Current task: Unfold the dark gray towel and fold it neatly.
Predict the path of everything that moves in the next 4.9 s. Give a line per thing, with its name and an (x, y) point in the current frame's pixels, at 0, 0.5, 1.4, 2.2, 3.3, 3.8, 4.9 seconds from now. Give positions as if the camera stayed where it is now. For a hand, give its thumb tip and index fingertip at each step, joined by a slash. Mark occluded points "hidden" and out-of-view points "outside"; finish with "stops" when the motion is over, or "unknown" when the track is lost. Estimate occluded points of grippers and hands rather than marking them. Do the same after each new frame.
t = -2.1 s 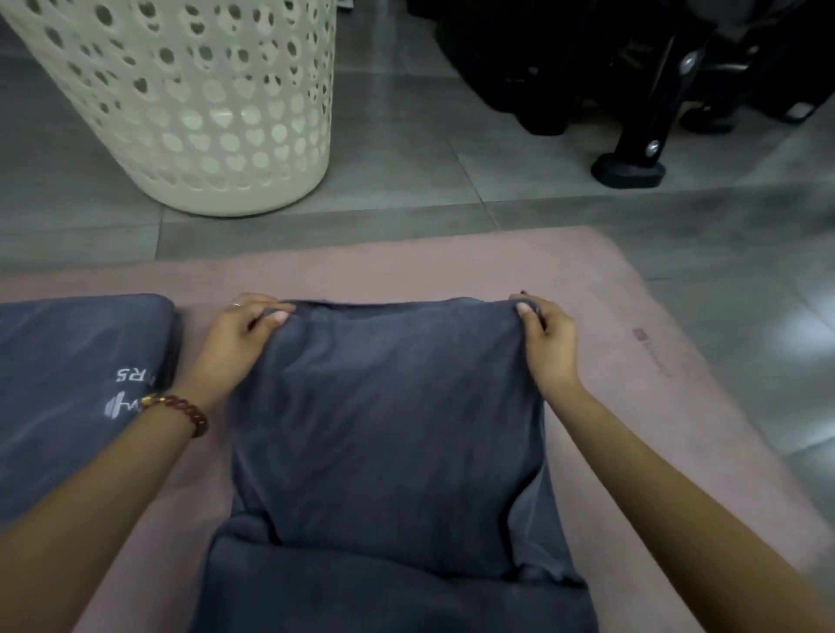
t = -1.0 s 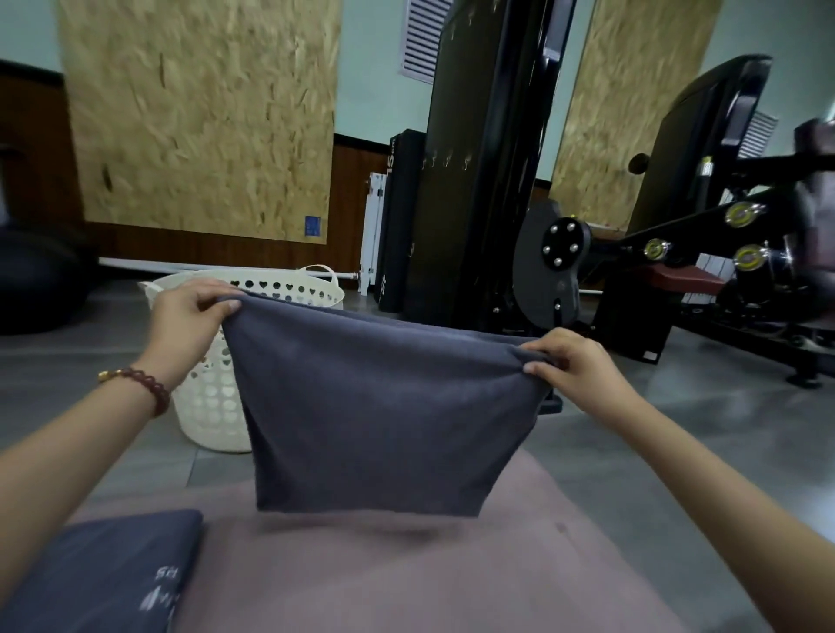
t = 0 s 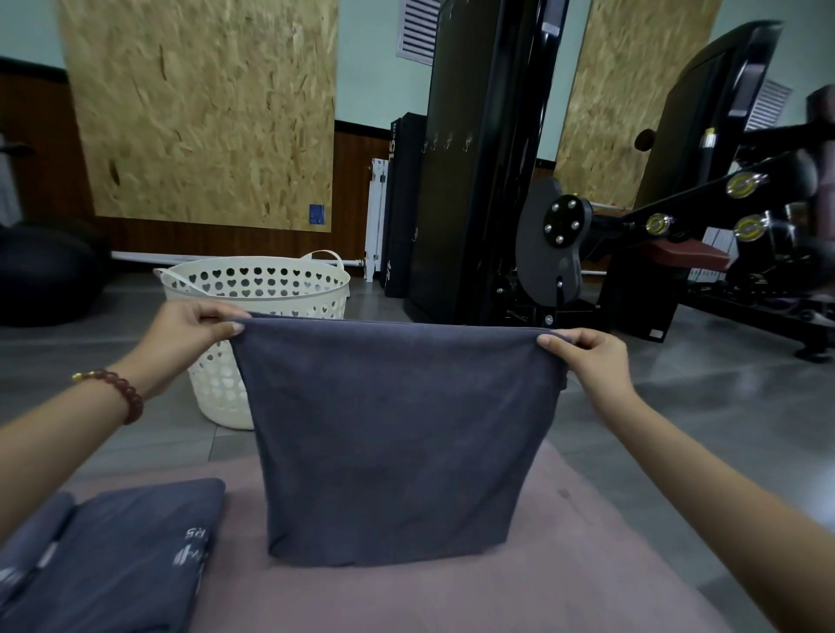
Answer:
dark gray towel: (394, 441) (426, 453) (407, 614) (389, 551) (389, 553) (385, 548) (386, 557)
left hand: (237, 326)/(249, 316) (252, 315)/(254, 304) (295, 453)/(308, 445) (341, 449)/(337, 435) outside outside outside
right hand: (540, 338)/(546, 340) (602, 341)/(607, 340) (511, 445)/(510, 450) (422, 465)/(425, 439) outside (540, 604)/(543, 604) outside/(526, 632)

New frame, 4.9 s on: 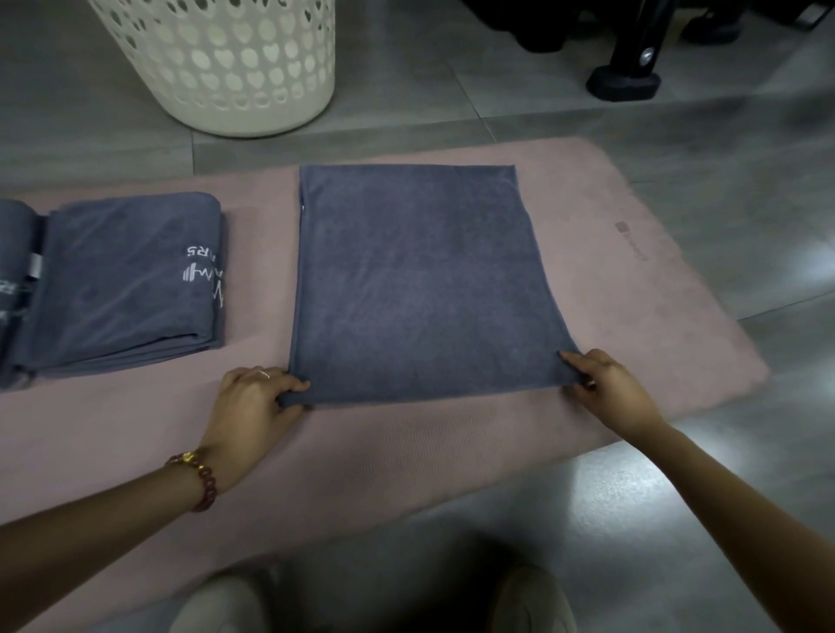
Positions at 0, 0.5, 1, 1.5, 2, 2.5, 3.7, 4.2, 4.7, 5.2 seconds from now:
dark gray towel: (420, 285) (424, 284) (422, 370) (422, 304) (420, 303) (417, 300) (424, 334) (423, 335) (415, 333) (417, 331)
left hand: (296, 414)/(298, 394) (300, 409)/(322, 374) (255, 468)/(253, 443) (296, 239)/(294, 250) (303, 244)/(299, 252) (298, 317)/(289, 282) (306, 274)/(297, 259) (295, 268)/(301, 262) (383, 302)/(382, 273) (349, 354)/(343, 313)
right hand: (573, 384)/(561, 352) (579, 385)/(559, 366) (614, 446)/(615, 421) (533, 249)/(537, 258) (536, 249)/(536, 256) (542, 309)/(559, 296) (520, 261)/(537, 258) (519, 256)/(523, 251) (431, 291)/(427, 259) (511, 358)/(514, 326)

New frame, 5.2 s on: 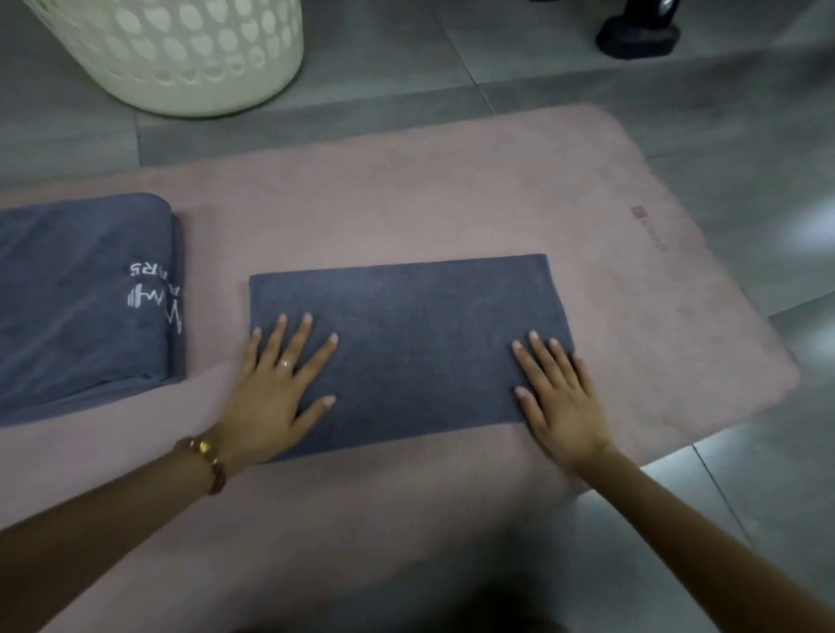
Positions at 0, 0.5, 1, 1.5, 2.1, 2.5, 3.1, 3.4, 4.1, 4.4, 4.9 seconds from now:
dark gray towel: (411, 352) (404, 353) (372, 360) (330, 351) (327, 355) (332, 356) (52, 205) (32, 278) (52, 294) (42, 293) (29, 296)
stack of folded dark gray towels: (81, 303) (81, 303) (81, 303) (81, 303) (81, 303) (81, 303) (81, 303) (81, 303) (81, 303) (81, 303) (132, 386)
left hand: (332, 386)/(324, 334) (308, 418)/(309, 366) (274, 368)/(291, 334) (306, 362)/(297, 306) (267, 401)/(238, 341) (287, 399)/(281, 360) outside outside outside outside (15, 381)/outside
right hand: (520, 382)/(523, 341) (563, 387)/(556, 351) (459, 317)/(451, 268) (327, 376)/(340, 319) (356, 393)/(364, 342) (387, 357)/(369, 326) (166, 218)/(125, 128) (94, 284)/(83, 230) (119, 296)/(109, 234) (95, 320)/(134, 252) (85, 349)/(66, 281)

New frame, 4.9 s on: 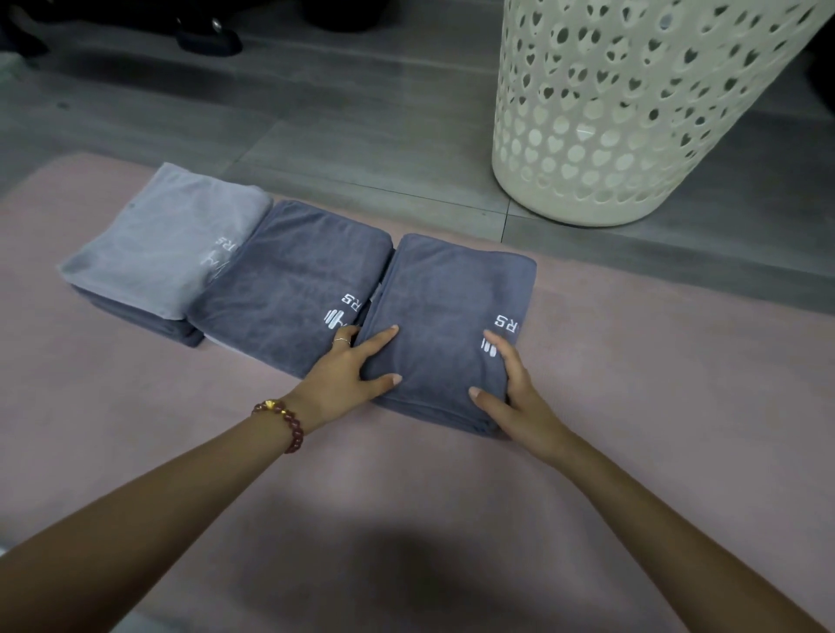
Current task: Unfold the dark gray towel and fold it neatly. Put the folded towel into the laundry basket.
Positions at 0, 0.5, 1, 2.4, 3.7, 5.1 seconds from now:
dark gray towel: (446, 326) (468, 334) (500, 368) (802, 135) (658, 61) (571, 150)
stack of folded dark gray towels: (437, 415) (468, 430) (506, 490) outside outside hidden
left hand: (398, 377)/(394, 324) (433, 384)/(384, 342) (478, 447)/(438, 421) outside outside outside
right hand: (466, 387)/(480, 331) (517, 392)/(513, 347) (562, 450)/(559, 414) outside outside outside

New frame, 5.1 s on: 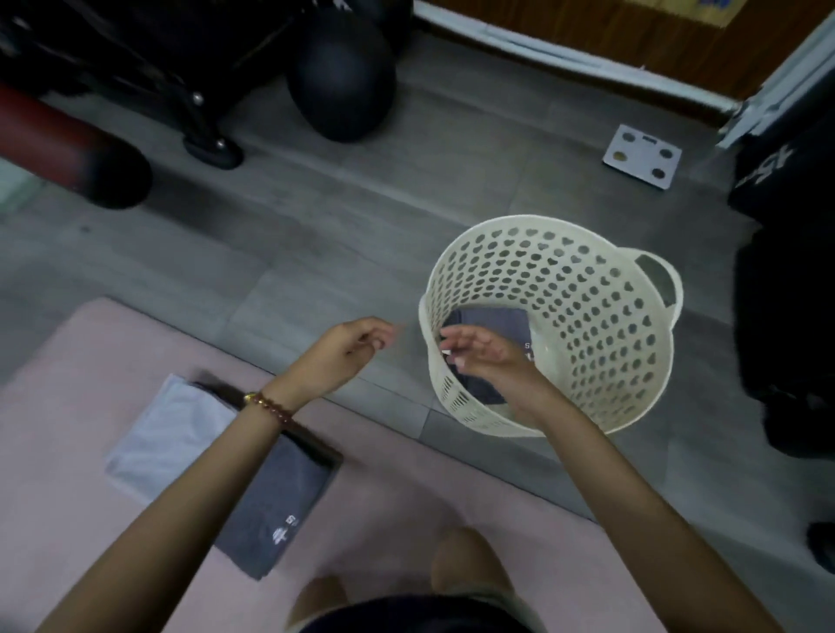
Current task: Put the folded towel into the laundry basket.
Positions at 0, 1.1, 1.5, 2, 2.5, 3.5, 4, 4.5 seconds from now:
second stack of folded dark gray towels: (277, 502) (268, 486) (307, 467) (308, 462) (337, 395) (516, 343) stops
left hand: (371, 344)/(393, 335) (238, 521)/(245, 466) (281, 511)/(270, 459) (286, 496)/(277, 451) (281, 442)/(280, 366) (541, 345)/(505, 342) (469, 329)/(481, 326) (235, 439)/(250, 429)
right hand: (452, 367)/(439, 342) (267, 528)/(280, 485) (322, 478)/(317, 442) (320, 472)/(319, 437) (364, 414)/(354, 375) (570, 342)/(592, 300) (514, 335)/(506, 318) (289, 445)/(279, 421)

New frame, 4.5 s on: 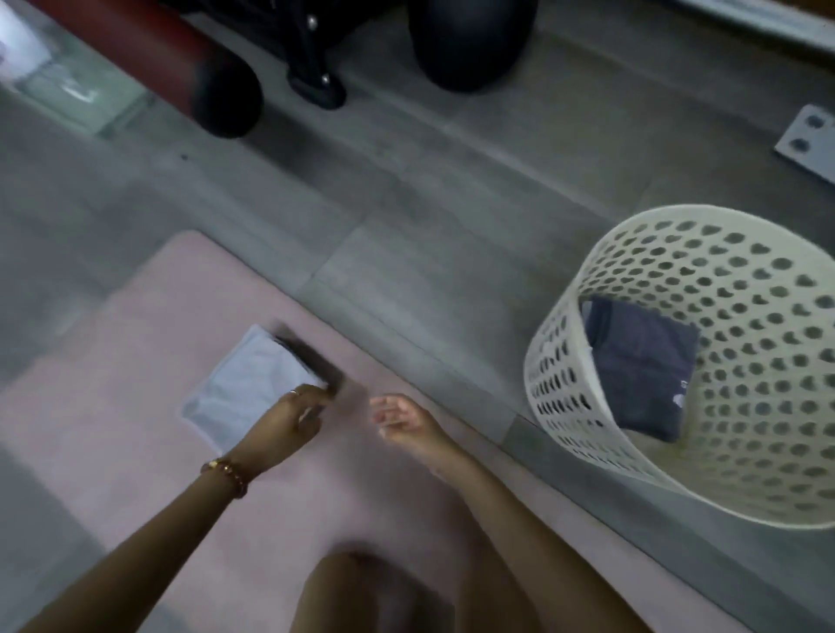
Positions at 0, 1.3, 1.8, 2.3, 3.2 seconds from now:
towel stack with light gray top: (248, 389) (299, 394) (340, 406) (332, 404) (763, 326)
left hand: (317, 418)/(333, 408) (256, 436)/(247, 399) (307, 450)/(290, 417) (301, 448)/(290, 417) (785, 380)/(801, 301)
right hand: (376, 436)/(368, 407) (300, 415)/(305, 378) (355, 421)/(347, 386) (345, 416)/(340, 379) outside

